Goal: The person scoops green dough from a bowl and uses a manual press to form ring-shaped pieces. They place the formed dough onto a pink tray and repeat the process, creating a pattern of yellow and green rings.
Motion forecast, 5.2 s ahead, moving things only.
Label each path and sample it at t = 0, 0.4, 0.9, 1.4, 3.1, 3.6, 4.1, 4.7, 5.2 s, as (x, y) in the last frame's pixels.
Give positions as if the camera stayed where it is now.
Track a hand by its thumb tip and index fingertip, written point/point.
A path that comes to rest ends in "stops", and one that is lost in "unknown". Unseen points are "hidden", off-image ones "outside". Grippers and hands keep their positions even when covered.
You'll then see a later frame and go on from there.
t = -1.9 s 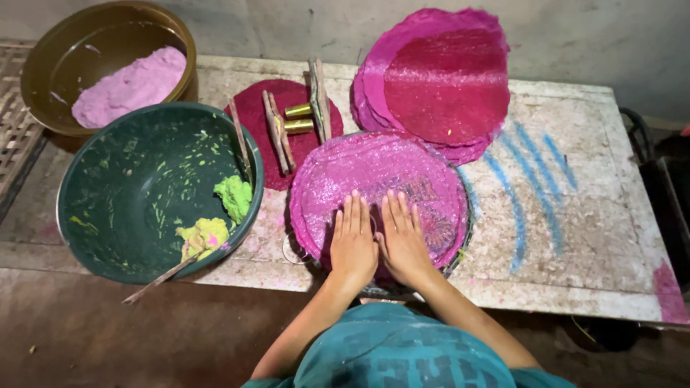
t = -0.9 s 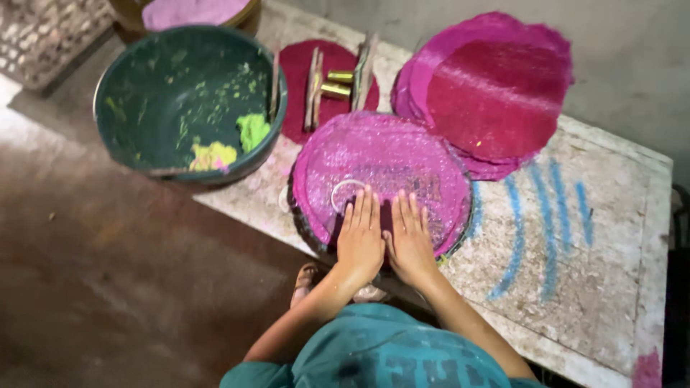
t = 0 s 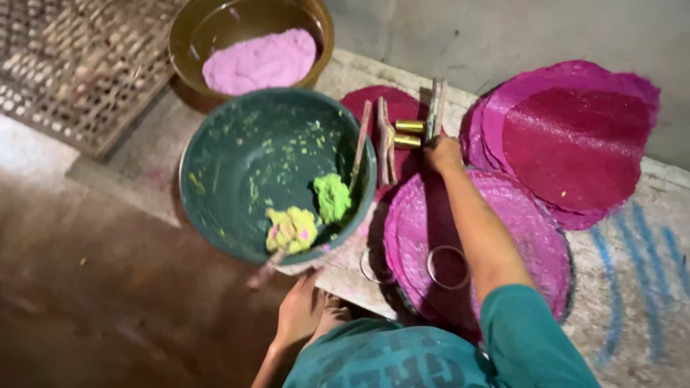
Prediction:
wooden dough press with brass barrel: (389, 140) (389, 140) (383, 138) (416, 102) (180, 209) (182, 200) (207, 214) (217, 162) (283, 160)
wooden spatula with yellow dough: (270, 266) (270, 266) (270, 266) (270, 266) (283, 257) (321, 225) (246, 147) (281, 173) (307, 178)
left hand: (322, 292)/(322, 267) (270, 290)/(280, 270) (285, 295)/(287, 277) (319, 298)/(326, 267) (198, 244)/(206, 228) (189, 235)/(204, 217) (201, 249)/(222, 226) (253, 192)/(254, 177) (308, 195)/(310, 179)
right hand: (422, 147)/(432, 140) (416, 138)/(444, 114) (401, 133)/(420, 126) (436, 135)/(421, 141) (284, 239)/(303, 248) (358, 234)/(362, 233) (330, 169)/(295, 143) (319, 194)/(310, 166) (330, 187)/(328, 167)

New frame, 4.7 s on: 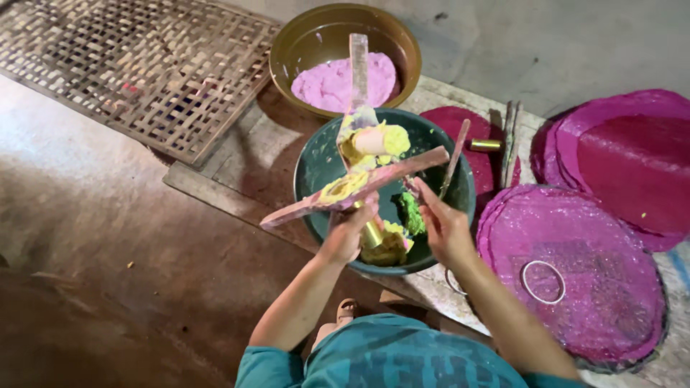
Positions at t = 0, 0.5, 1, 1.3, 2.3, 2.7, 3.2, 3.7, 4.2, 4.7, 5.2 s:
wooden dough press with brass barrel: (354, 178) (413, 179) (353, 158) (339, 154) (304, 165) (332, 196) (321, 181) (376, 199) (378, 186) (366, 191) (360, 189)
wooden spatula with yellow dough: (415, 192) (434, 197) (427, 188) (380, 214) (440, 224) (412, 238) (421, 245) (417, 206) (436, 204) (463, 210) (448, 202)
left hand: (373, 207)/(372, 193) (423, 213)/(423, 197) (357, 169)/(343, 130) (346, 170)/(327, 133) (325, 169)/(293, 141) (348, 198)/(326, 178) (342, 190)/(306, 158) (386, 224)/(381, 180) (380, 215)/(373, 166) (372, 217)/(361, 165) (367, 202)/(349, 148)
right hand: (426, 212)/(422, 184) (436, 205)/(436, 185) (441, 216)/(434, 188) (401, 230)/(391, 205) (458, 228)/(441, 210) (423, 245)/(424, 243) (437, 249)/(427, 244) (436, 212)/(433, 208) (427, 213)/(424, 206) (468, 221)/(448, 204) (468, 217)/(453, 198)

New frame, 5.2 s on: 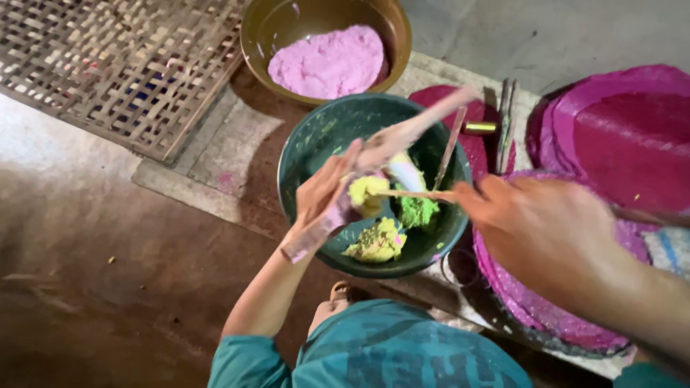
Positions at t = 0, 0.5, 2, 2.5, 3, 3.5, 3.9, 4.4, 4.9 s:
wooden dough press with brass barrel: (361, 181) (333, 151) (563, 300) outside (636, 332) (646, 262) (638, 277) (610, 264) (585, 264)
wooden spatula with yellow dough: (458, 197) (462, 180) (410, 234) stops
left hand: (369, 194)/(349, 138) (356, 168)/(351, 139) (558, 343)/(574, 315) (661, 369)/(657, 350) (623, 351)/(618, 335) (586, 266)/(580, 239) (572, 239)/(571, 207) (533, 185)/(552, 192) (514, 194)/(528, 203)
right hand: (481, 213)/(463, 193) (476, 203)/(466, 177) outside outside outside outside/(646, 309) outside/(628, 336) (654, 285)/(624, 322) (626, 287)/(622, 326)

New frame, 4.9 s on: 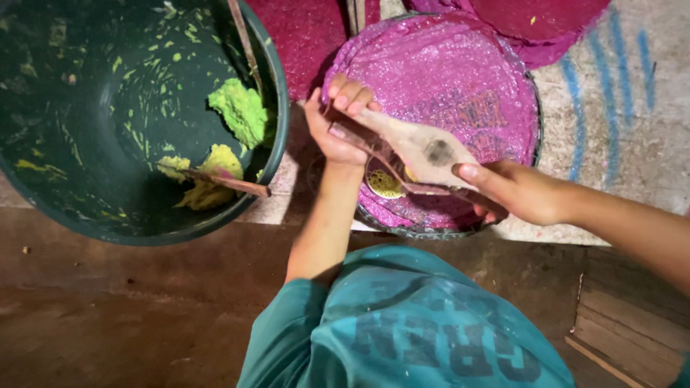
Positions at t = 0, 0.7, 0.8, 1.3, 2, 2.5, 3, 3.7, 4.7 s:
wooden dough press with brass barrel: (415, 154) (399, 154) (412, 147) (477, 104) (569, 125) (580, 131) (581, 132) (430, 158) (410, 119)
thin white ring mold: (387, 176) (387, 176) (387, 176) (383, 173) (426, 111) (426, 111) (399, 132) (394, 155) (394, 155)
left hand: (313, 91)/(330, 98) (297, 86)/(318, 96) (310, 83)/(330, 92) (380, 193)/(366, 127) (343, 113)/(322, 66) (400, 203)/(418, 191) (382, 170)/(386, 157) (329, 77)/(386, 62) (300, 51)/(332, 75)
right hand: (461, 167)/(472, 205) (446, 169)/(460, 205) (454, 164)/(467, 193) (531, 152)/(479, 148) (616, 183)/(544, 166) (625, 188)/(547, 172) (622, 194)/(545, 172) (486, 166)/(466, 199) (445, 135)/(447, 140)

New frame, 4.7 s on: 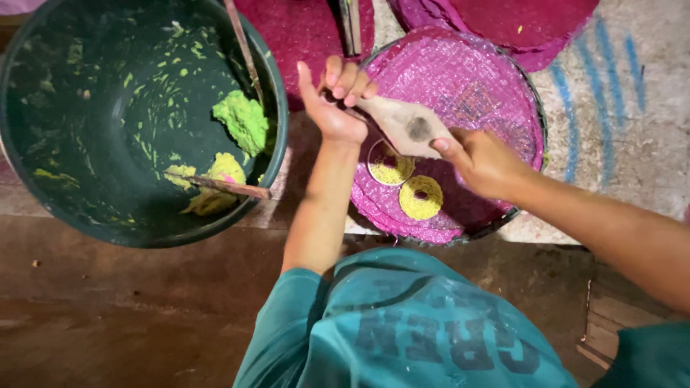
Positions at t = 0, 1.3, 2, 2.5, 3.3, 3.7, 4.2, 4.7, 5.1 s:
wooden dough press with brass barrel: (404, 127) (462, 88) (541, 117) (408, 337) (45, 191) (57, 222) (62, 220) outside (87, 192)
wooden spatula with yellow dough: (226, 186) (226, 186) (226, 186) (226, 186) (226, 186) (221, 157) (200, 202) (183, 199) (123, 186)
thin white ring mold: (390, 162) (386, 162) (379, 139) (375, 124) stops
left hand: (298, 65)/(329, 87) (370, 178)/(359, 128) (456, 164)/(475, 66) (403, 330)/(411, 302) (90, 225)/(91, 204) (106, 226)/(80, 212) (103, 209)/(78, 200) outside (125, 221)/(101, 181)
right hand: (438, 142)/(441, 147) (502, 124)/(474, 139) (560, 196)/(536, 182) (480, 355)/(468, 281) (152, 187)/(110, 154) (242, 164)/(240, 157) (221, 209)/(205, 205) (197, 213)/(179, 204) (146, 192)/(138, 182)

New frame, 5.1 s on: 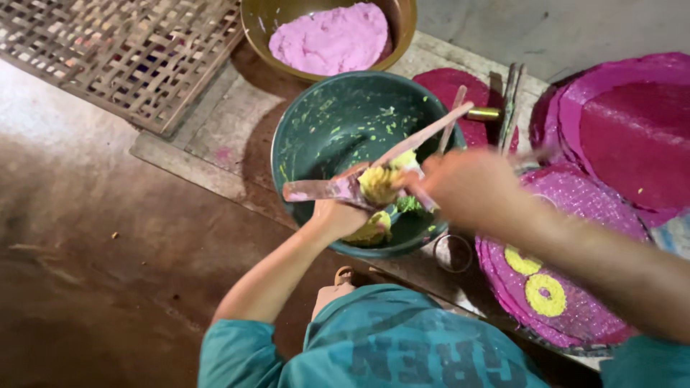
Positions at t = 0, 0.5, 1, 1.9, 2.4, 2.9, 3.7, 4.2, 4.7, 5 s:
wooden dough press with brass barrel: (372, 178) (367, 178) (363, 175) (310, 154) (321, 139) (325, 116) (612, 305) (674, 289) outside outside
wooden spatula with yellow dough: (426, 183) (426, 196) (427, 190) (405, 169) (393, 167) (395, 214) (388, 206) stops
thin white ring mold: (542, 207) (542, 207) (542, 207) (542, 207) (542, 207) (542, 207) (542, 207) (542, 207) (542, 207) (548, 241)
round tray with pink mats: (566, 257) (566, 257) (566, 257) (566, 257) (566, 257) (566, 257) (566, 257) (573, 247) (602, 252) (610, 252)
left hand: (388, 208)/(383, 174) (374, 199)/(366, 160) (376, 199)/(374, 164) (327, 152)/(303, 125) (346, 151)/(323, 120) (339, 160)/(333, 137) (581, 336)/(592, 311) (552, 222)/(548, 183) (523, 241)/(533, 219) (541, 260)/(549, 253)
right hand: (450, 194)/(438, 185) (429, 202)/(427, 196) (444, 202)/(434, 189) (435, 193)/(420, 158) (396, 187)/(388, 158) (416, 223)/(400, 197) (671, 345)/outside outside/(657, 322) outside outside/(680, 304)

